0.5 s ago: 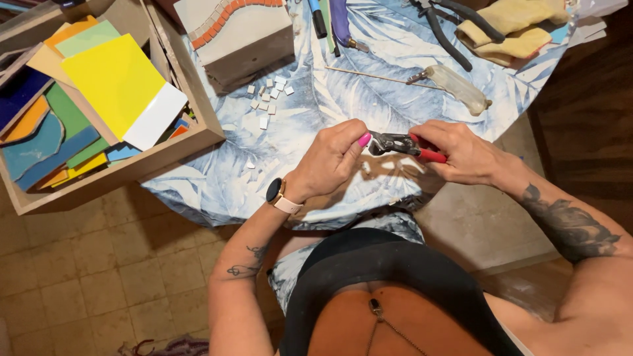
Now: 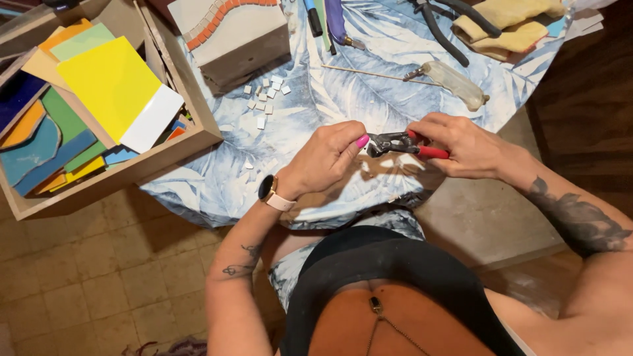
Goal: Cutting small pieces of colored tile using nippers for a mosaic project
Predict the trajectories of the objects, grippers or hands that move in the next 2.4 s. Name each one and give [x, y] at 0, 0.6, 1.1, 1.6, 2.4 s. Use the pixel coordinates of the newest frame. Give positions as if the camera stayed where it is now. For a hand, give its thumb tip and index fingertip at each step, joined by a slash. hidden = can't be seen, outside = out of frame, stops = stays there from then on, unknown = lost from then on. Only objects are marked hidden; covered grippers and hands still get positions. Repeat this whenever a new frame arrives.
right hand: [426, 156]/[408, 131] [426, 161]/[408, 138] [425, 162]/[407, 138] [422, 162]/[408, 143] [421, 169]/[410, 149]

